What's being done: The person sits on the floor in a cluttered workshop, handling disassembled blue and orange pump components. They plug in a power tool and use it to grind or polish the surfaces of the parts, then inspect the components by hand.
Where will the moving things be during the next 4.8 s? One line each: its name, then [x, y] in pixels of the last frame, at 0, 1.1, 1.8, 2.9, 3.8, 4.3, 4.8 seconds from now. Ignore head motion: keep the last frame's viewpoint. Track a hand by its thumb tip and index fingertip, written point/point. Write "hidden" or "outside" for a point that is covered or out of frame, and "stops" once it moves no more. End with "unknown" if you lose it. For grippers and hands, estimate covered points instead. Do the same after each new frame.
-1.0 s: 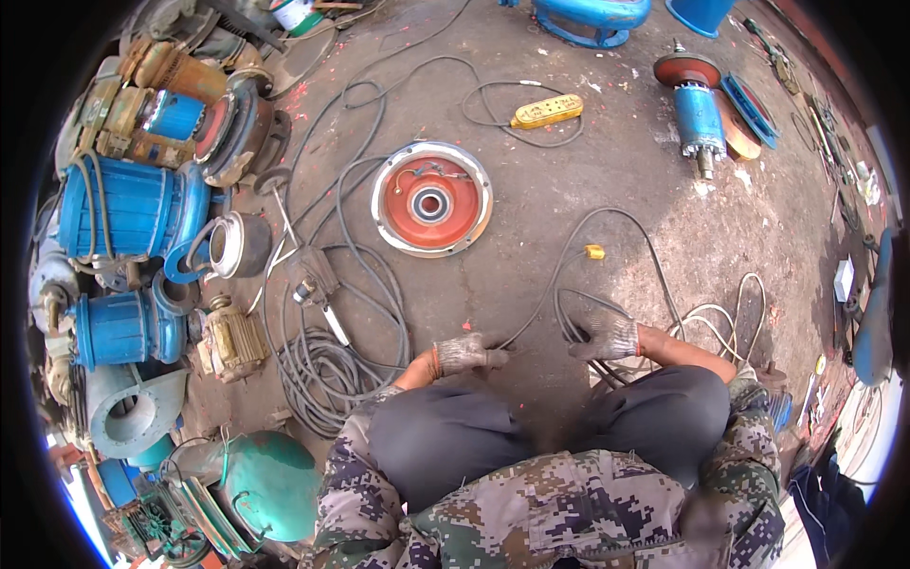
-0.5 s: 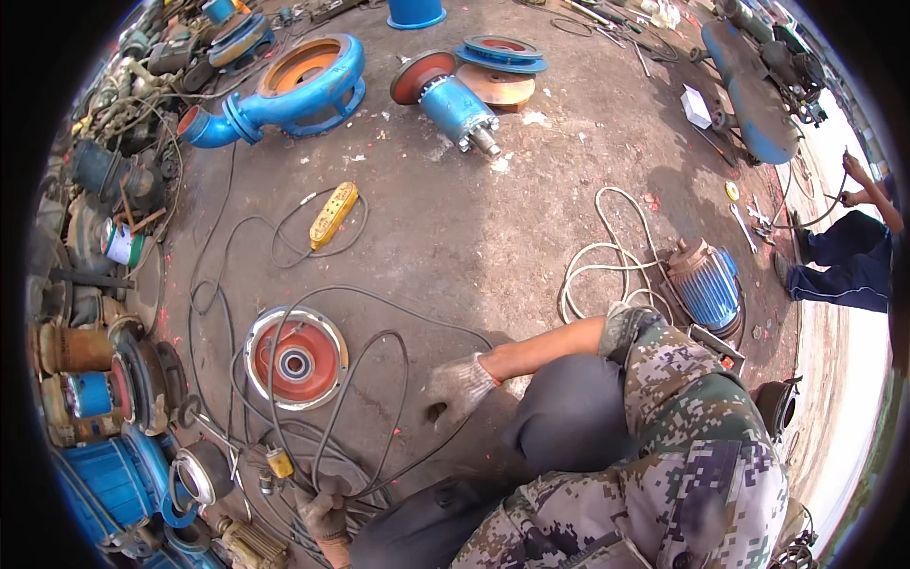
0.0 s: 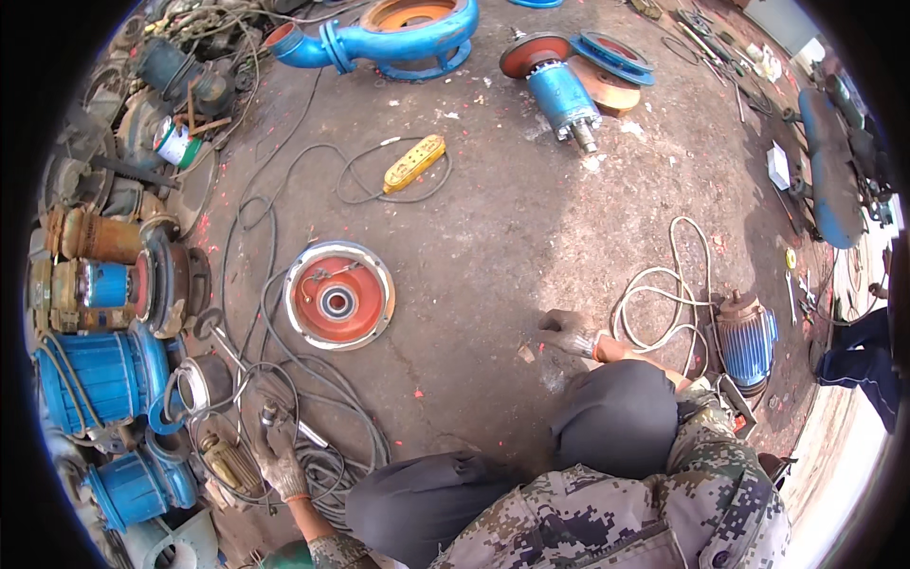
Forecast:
black power cable with yellow plug: [256, 420] [184, 390] hidden hidden hidden hidden hidden
left hand: [274, 437]/[253, 434] [392, 291]/[381, 265] unknown
right hand: [537, 338]/[539, 328] [623, 287]/[639, 249] [631, 276]/[643, 253] [632, 281]/[641, 265] [652, 283]/[656, 282] [564, 176]/[576, 169] [560, 169]/[567, 180]

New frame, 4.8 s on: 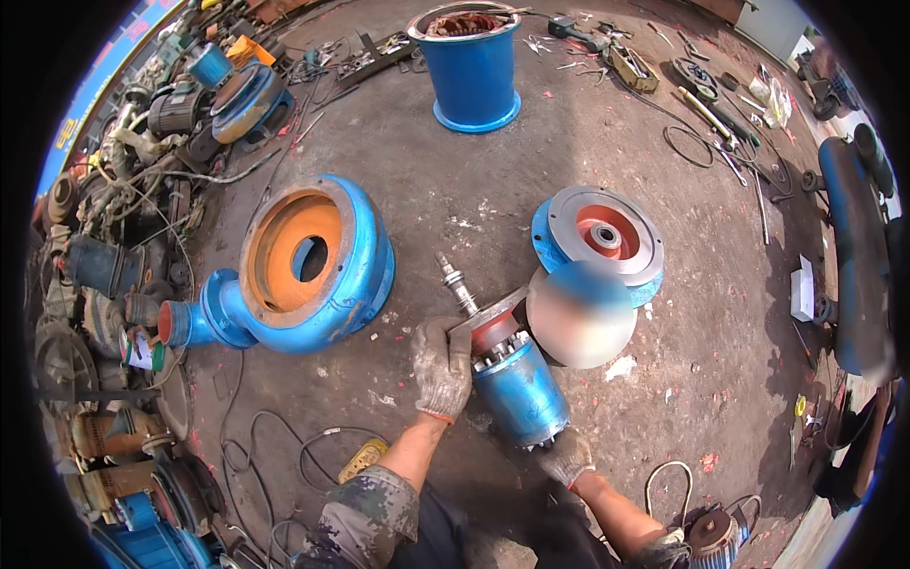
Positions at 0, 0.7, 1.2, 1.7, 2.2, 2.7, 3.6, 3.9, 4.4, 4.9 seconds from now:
blue rotor with steel shaft and red flange: [512, 380] [486, 385] [482, 385] stops
left hand: [462, 333]/[456, 326] [417, 333]/[417, 327] [411, 335]/[416, 333] [409, 333]/[413, 330] [403, 307]/[412, 316] [432, 255]/[436, 261] [447, 303]/[447, 294] [445, 298]/[441, 288] [445, 286]/[439, 281] [438, 275]/[434, 274]
right hand: [524, 446]/[537, 438] [498, 473]/[511, 453] [500, 475]/[517, 455] [510, 478]/[515, 451] [515, 477]/[510, 468] [536, 466]/[524, 455] [545, 465]/[530, 454] stops

